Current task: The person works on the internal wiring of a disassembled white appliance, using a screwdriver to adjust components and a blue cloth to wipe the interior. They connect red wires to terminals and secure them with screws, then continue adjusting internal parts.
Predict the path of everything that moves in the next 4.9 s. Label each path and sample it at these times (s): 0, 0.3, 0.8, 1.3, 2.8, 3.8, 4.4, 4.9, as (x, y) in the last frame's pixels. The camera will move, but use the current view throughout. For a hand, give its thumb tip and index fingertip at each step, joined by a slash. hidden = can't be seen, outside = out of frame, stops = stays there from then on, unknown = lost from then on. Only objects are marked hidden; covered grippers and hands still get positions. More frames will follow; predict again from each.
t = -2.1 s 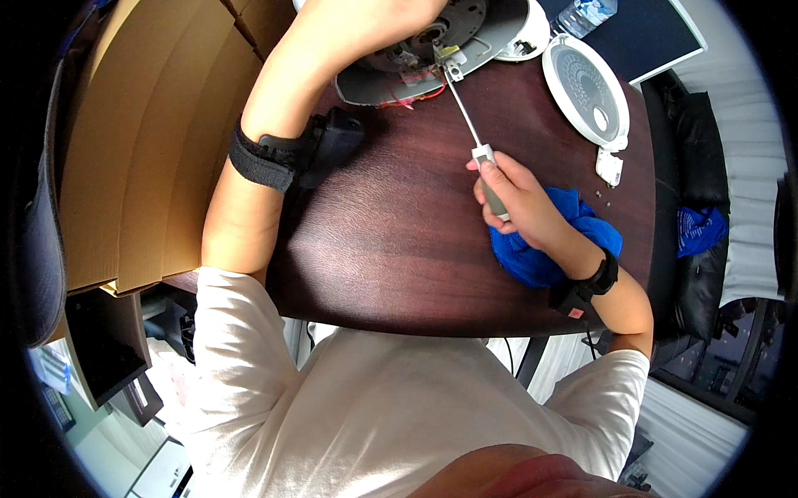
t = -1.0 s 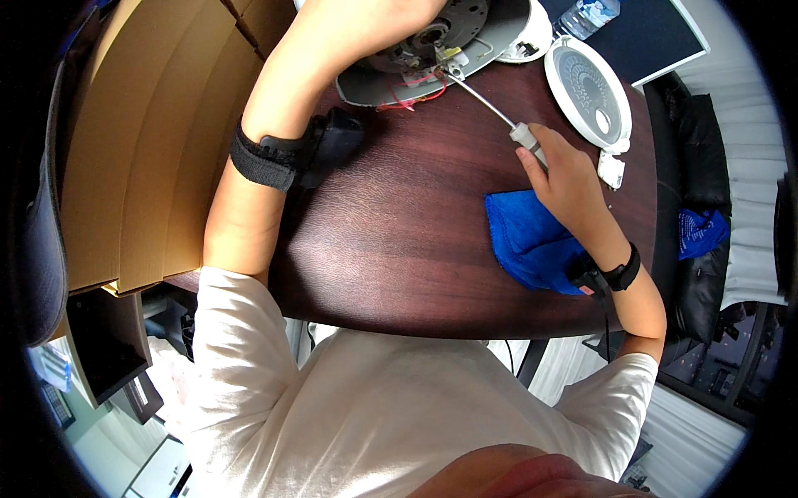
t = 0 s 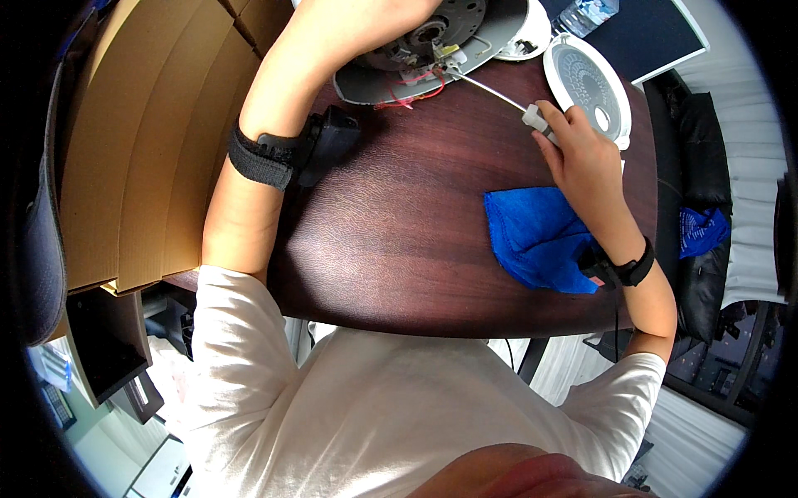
grey and white screwdriver: (530, 113) (528, 113) (529, 111) (493, 143) (519, 125) (514, 127) (522, 112) (536, 107)
white rice cooker body: (425, 29) (425, 29) (424, 28) (426, 28) (426, 28) (401, 26) (408, 28) (420, 26)
left hand: outside outside outside outside outside (436, 120)/(413, 62) (438, 124)/(424, 58) (418, 106)/(436, 55)
right hand: (539, 134)/(541, 105) (539, 133)/(539, 104) (537, 129)/(540, 104) (496, 156)/(483, 158) (522, 144)/(531, 119) (517, 145)/(524, 127) (530, 134)/(534, 106) (545, 126)/(547, 101)

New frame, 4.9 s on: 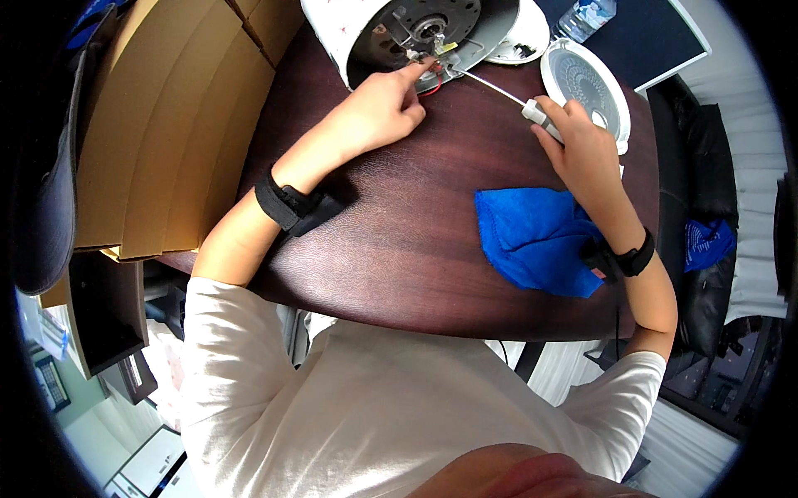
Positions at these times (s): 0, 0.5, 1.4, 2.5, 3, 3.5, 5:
grey and white screwdriver: (530, 108) (527, 124) (520, 128) (510, 127) (510, 128) (522, 135) (501, 149)
white rice cooker body: (418, 30) (427, 41) (424, 44) (422, 44) (421, 45) (420, 46) (401, 45)
red wire: (433, 90) (421, 105) (421, 110) (420, 96) (427, 104) (424, 101) (419, 104)
left hand: (414, 106)/(433, 58) (381, 106)/(427, 73) (381, 109)/(430, 76) (432, 97)/(420, 83) (427, 89)/(405, 92) (426, 89)/(413, 83) (410, 91)/(401, 84)
right hand: (539, 127)/(541, 103) (537, 143)/(536, 114) (532, 146)/(531, 118) (524, 147)/(523, 121) (521, 144)/(525, 123) (533, 152)/(535, 130) (511, 165)/(520, 148)

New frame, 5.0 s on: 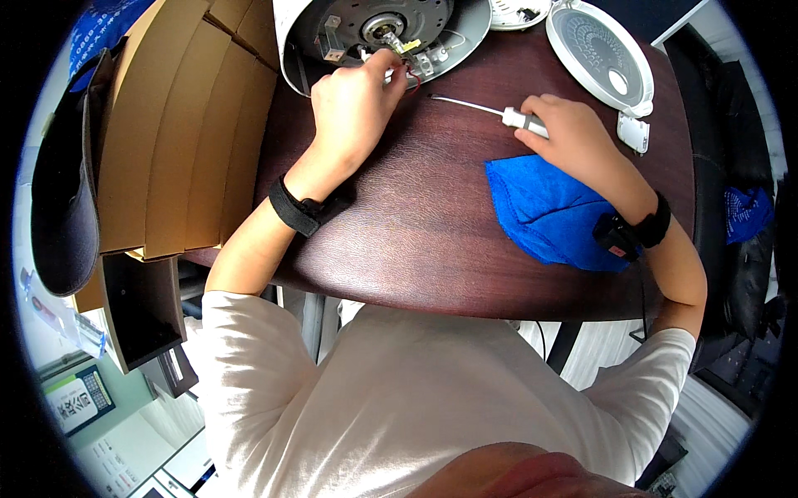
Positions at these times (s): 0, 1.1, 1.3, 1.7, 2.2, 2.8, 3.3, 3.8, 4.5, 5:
red wire: (413, 82) (426, 118) (426, 116) (411, 120) (413, 102) (413, 108) (409, 99) (410, 95) (412, 88) (414, 87)
left hand: (401, 71)/(391, 66) (410, 89)/(405, 81) (411, 90)/(404, 82) (399, 83)/(390, 77) (395, 72)/(386, 66) (394, 70)/(384, 64) (395, 69)/(386, 61) (394, 69)/(387, 61) (391, 68)/(384, 63) (400, 64)/(391, 61)
right hand: (522, 132)/(530, 114) (425, 89)/(427, 81) (424, 90)/(430, 82) (413, 81)/(418, 74) (404, 68)/(407, 62) (406, 68)/(415, 63) (408, 66)/(419, 61) (403, 66)/(410, 62) (469, 107)/(479, 91) (508, 124)/(516, 106)

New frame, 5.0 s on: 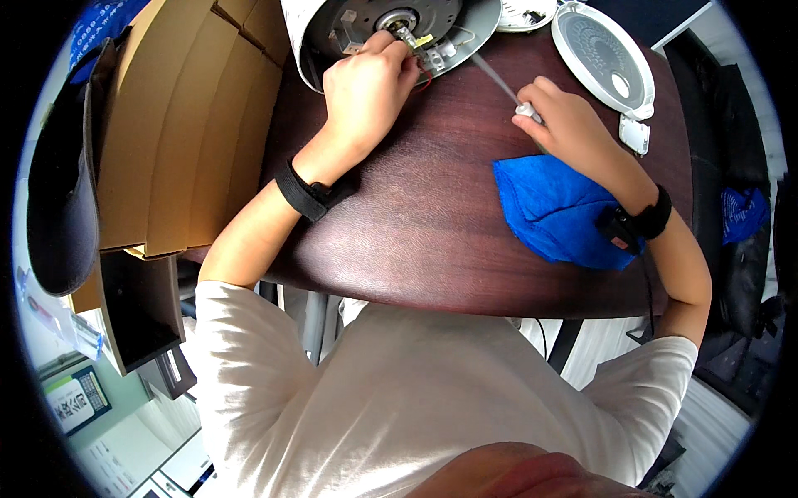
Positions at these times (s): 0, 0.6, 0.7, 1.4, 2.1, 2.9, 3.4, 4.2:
grey and white screwdriver: (522, 108) (507, 109) (507, 108) (514, 104) (517, 95) (494, 122) (487, 127) (507, 110)
right hand: (516, 123)/(524, 105) (513, 125)/(514, 106) (514, 126)/(513, 106) (521, 125)/(521, 92) (525, 116)/(522, 85) (499, 133)/(486, 136) (500, 131)/(483, 148) (511, 129)/(515, 103)

